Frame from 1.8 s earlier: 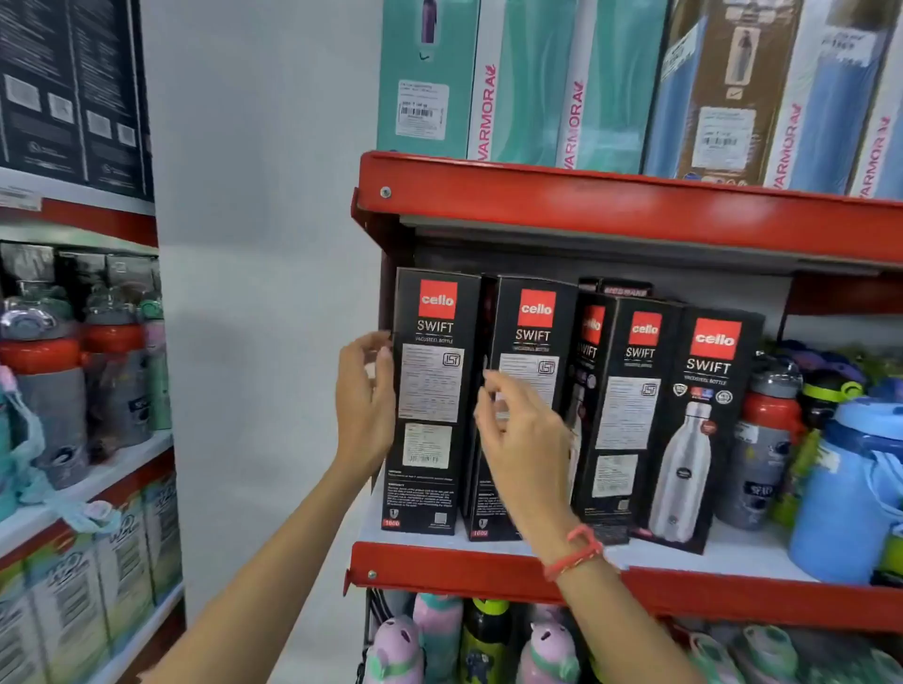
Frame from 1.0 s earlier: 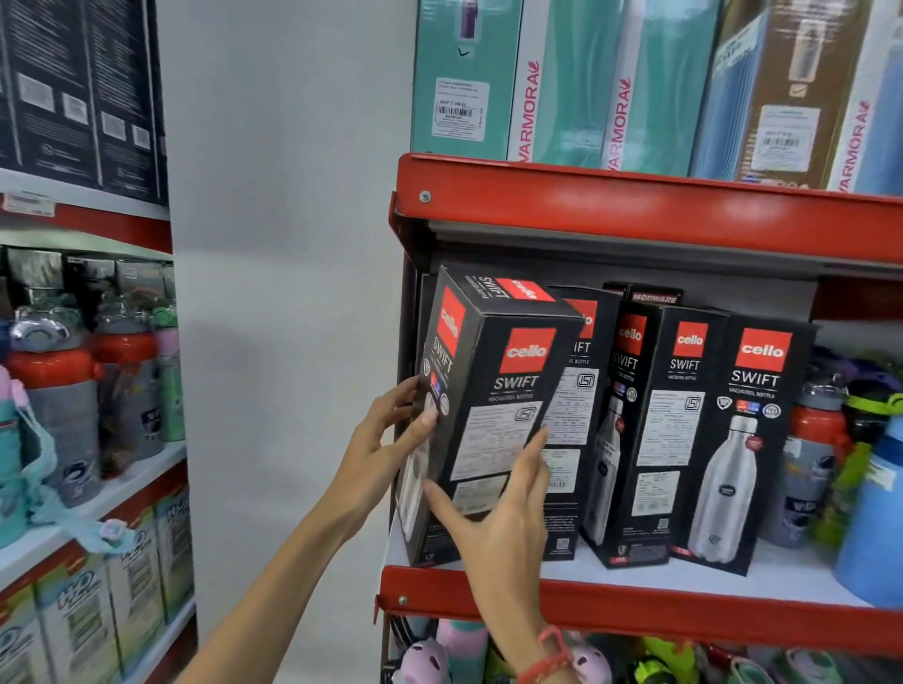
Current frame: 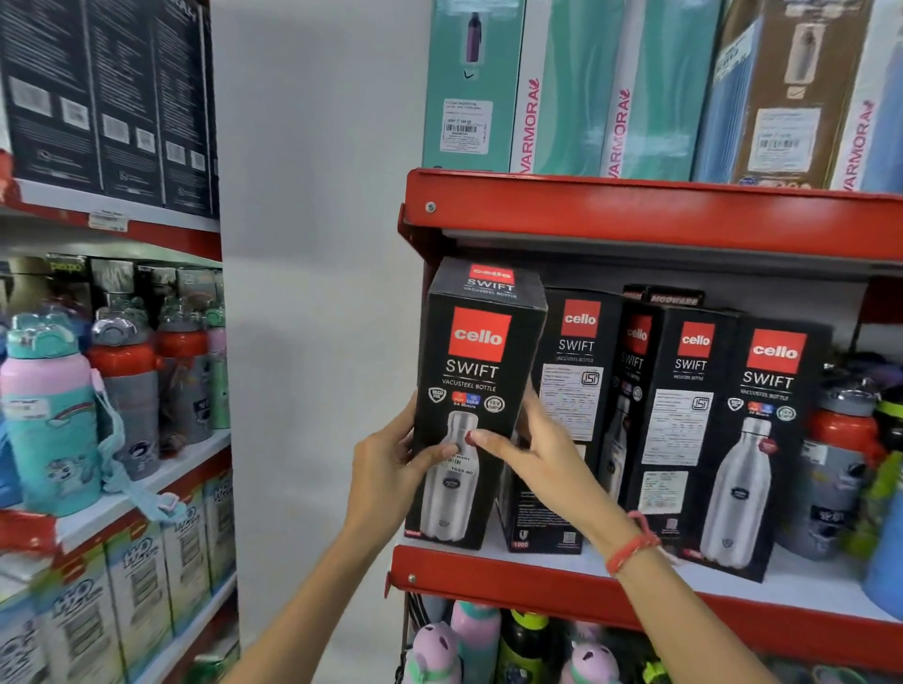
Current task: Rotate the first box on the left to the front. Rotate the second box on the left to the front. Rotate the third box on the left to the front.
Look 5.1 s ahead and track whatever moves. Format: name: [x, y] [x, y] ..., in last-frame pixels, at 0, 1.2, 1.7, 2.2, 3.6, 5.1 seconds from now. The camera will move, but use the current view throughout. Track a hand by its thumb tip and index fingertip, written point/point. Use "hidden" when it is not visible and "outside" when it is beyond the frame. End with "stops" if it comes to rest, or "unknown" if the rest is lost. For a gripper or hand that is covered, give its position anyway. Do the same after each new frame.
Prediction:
black Cello bottle box: [564, 416] [564, 414] [624, 421] [604, 396] [563, 421] [564, 420]
black Cello bottle box: [673, 430] [673, 430] [673, 430] [673, 430] [671, 430] [752, 427]
left hand: [451, 448]/[430, 393] [509, 442]/[512, 423] [575, 465]/[541, 397] [618, 457]/[583, 397] [548, 447]/[514, 387] [709, 470]/[667, 382]
right hand: [469, 431]/[505, 356] [519, 397]/[613, 372] [587, 462]/[681, 416] [648, 439]/[676, 312] [633, 401]/[721, 378] [782, 435]/[756, 386]

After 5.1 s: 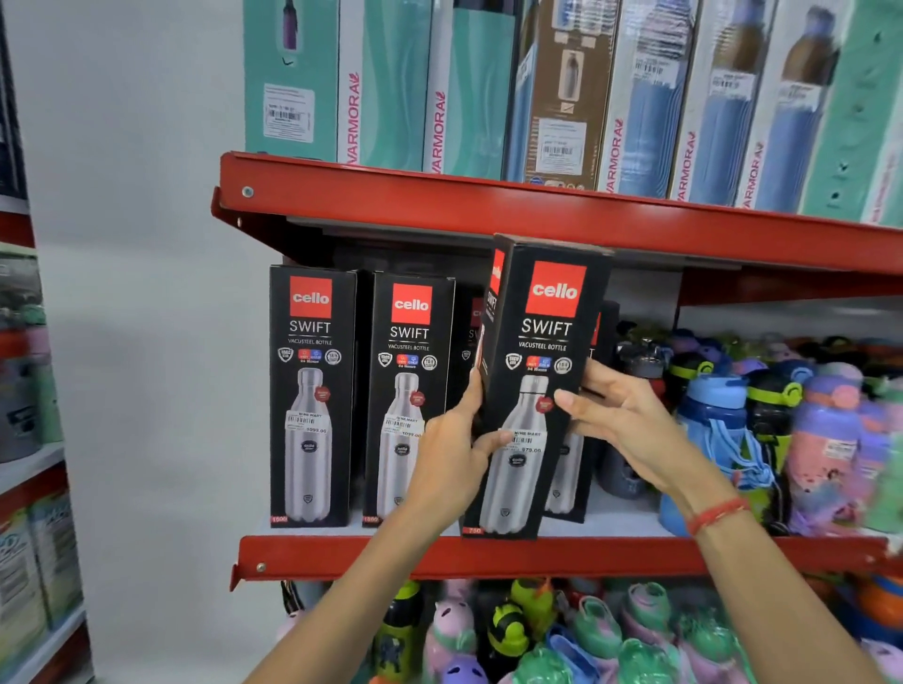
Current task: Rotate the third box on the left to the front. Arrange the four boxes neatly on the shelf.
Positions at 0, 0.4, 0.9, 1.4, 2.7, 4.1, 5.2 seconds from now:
black Cello bottle box: [533, 388] [511, 394] [496, 403] [498, 405] [498, 404] [498, 404] [512, 414]
left hand: [508, 428]/[479, 356] [496, 420]/[468, 365] [469, 431]/[452, 379] [453, 418]/[445, 381] [260, 487]/[263, 441] [386, 484]/[387, 453] [491, 495]/[470, 467]
right hand: [556, 393]/[547, 355] [536, 397]/[535, 356] [517, 402]/[526, 363] [517, 406]/[534, 379] [358, 503]/[346, 442] [479, 458]/[475, 434] [546, 480]/[540, 447]

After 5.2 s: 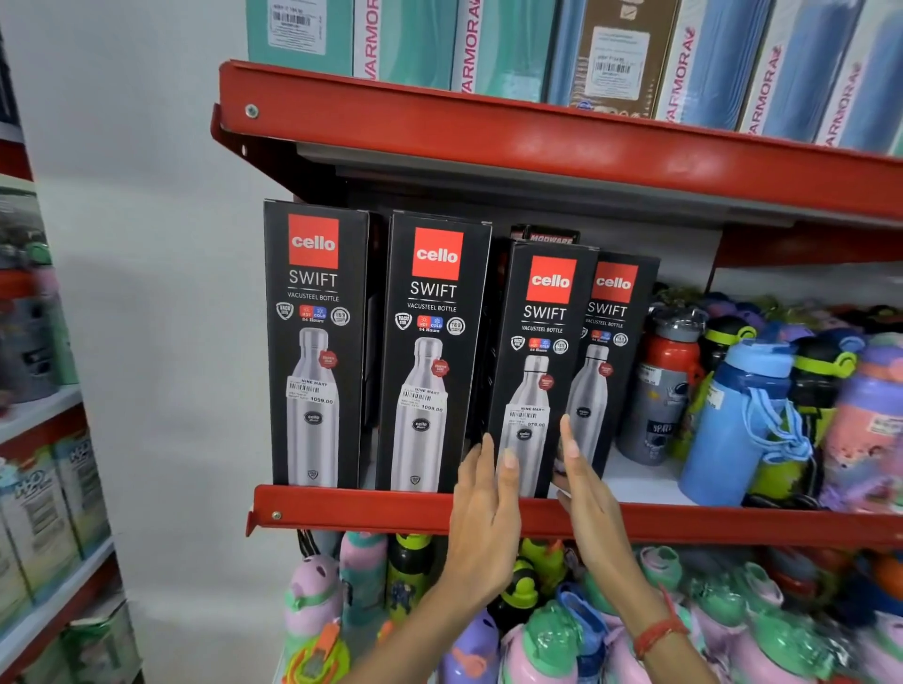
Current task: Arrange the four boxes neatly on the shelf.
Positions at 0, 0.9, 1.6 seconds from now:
black Cello bottle box: [604, 369] [605, 371] [632, 376]
left hand: [514, 457]/[490, 427] [602, 424]/[554, 424] [614, 441]/[578, 424]
right hand: [572, 444]/[566, 410] [635, 417]/[620, 417] [663, 434]/[660, 411]

